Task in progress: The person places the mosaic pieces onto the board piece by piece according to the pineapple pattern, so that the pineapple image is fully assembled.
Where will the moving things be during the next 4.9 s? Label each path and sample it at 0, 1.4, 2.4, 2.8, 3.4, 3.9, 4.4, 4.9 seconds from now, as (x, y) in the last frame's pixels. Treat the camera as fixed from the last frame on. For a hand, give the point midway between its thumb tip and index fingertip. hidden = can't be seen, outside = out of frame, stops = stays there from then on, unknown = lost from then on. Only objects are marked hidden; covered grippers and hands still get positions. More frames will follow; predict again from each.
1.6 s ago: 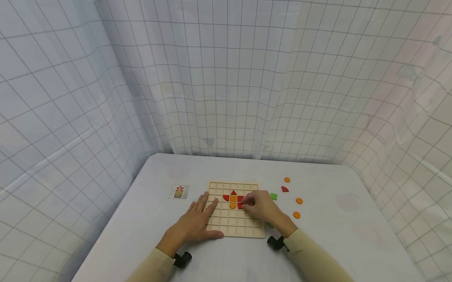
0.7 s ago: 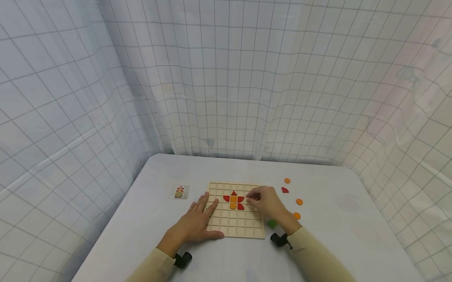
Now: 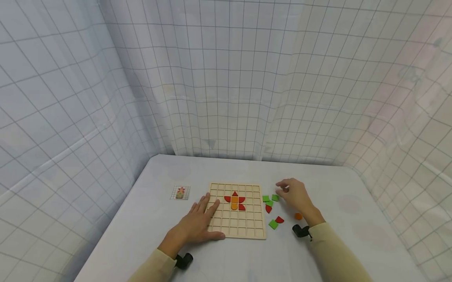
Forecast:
red quarter-circle tile: hidden (282, 189) (239, 195) (229, 202) (226, 208) stops
right hand: (269, 189) (271, 191) (232, 198) (221, 204) (219, 208) (219, 208) (220, 209) (226, 208)

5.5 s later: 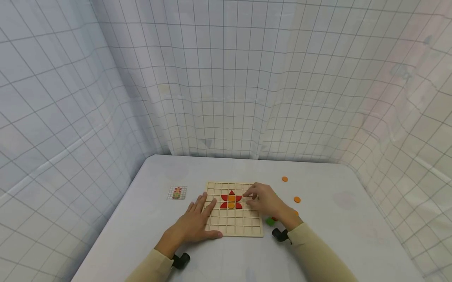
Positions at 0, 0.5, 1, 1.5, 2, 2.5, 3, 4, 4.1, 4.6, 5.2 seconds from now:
green square tile: (263, 196) (263, 196) (263, 196) (265, 194) (264, 194) (257, 196) (247, 203) (232, 214) stops
right hand: (238, 200) (250, 196) (254, 197) (257, 194) (256, 194) (249, 197) (239, 205) (224, 215) (224, 215) (223, 215) (229, 209)

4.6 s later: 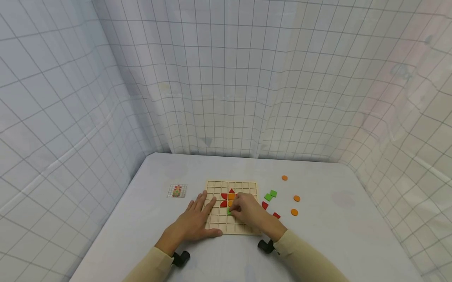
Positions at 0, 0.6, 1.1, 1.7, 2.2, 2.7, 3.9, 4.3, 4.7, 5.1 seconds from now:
orange round tile: (285, 178) (285, 178) (285, 178) (285, 178) (285, 178) (284, 181) (269, 189) (257, 198) (246, 209) (240, 211)
right hand: (223, 213) (228, 207) (249, 195) (274, 180) (276, 178) (275, 180) (260, 190) (248, 200) (238, 210) (232, 213)

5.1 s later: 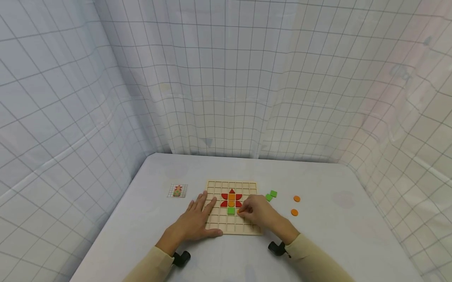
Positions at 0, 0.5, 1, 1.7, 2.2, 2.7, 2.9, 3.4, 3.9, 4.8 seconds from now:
orange round tile: (295, 212) (295, 212) (295, 212) hidden hidden (295, 211) (295, 211) (295, 210) (287, 206) (247, 208)
right hand: (232, 214) (230, 212) (233, 211) (261, 207) (284, 209) (288, 213) (287, 213) (287, 213) (279, 208) (239, 209)

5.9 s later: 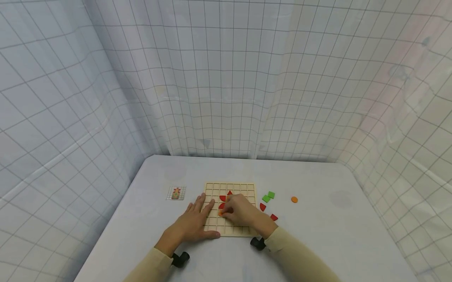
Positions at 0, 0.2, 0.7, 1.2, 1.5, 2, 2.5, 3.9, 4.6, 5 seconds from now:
orange round tile: (295, 200) (295, 200) (295, 200) (295, 200) (295, 200) (295, 200) (295, 200) (291, 198) (270, 203) (251, 210)
right hand: (214, 215) (213, 214) (214, 212) (228, 205) (240, 202) (261, 195) (278, 197) (282, 199) (261, 204) (242, 212)

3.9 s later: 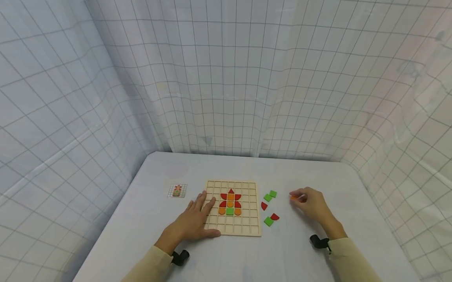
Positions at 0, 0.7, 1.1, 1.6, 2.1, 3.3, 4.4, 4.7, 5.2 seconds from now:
orange round tile: (293, 198) (272, 202) (252, 209) (235, 218) (230, 220) stops
right hand: (284, 199) (262, 204) (243, 211) (226, 221) (221, 222) (237, 207) (265, 195) stops

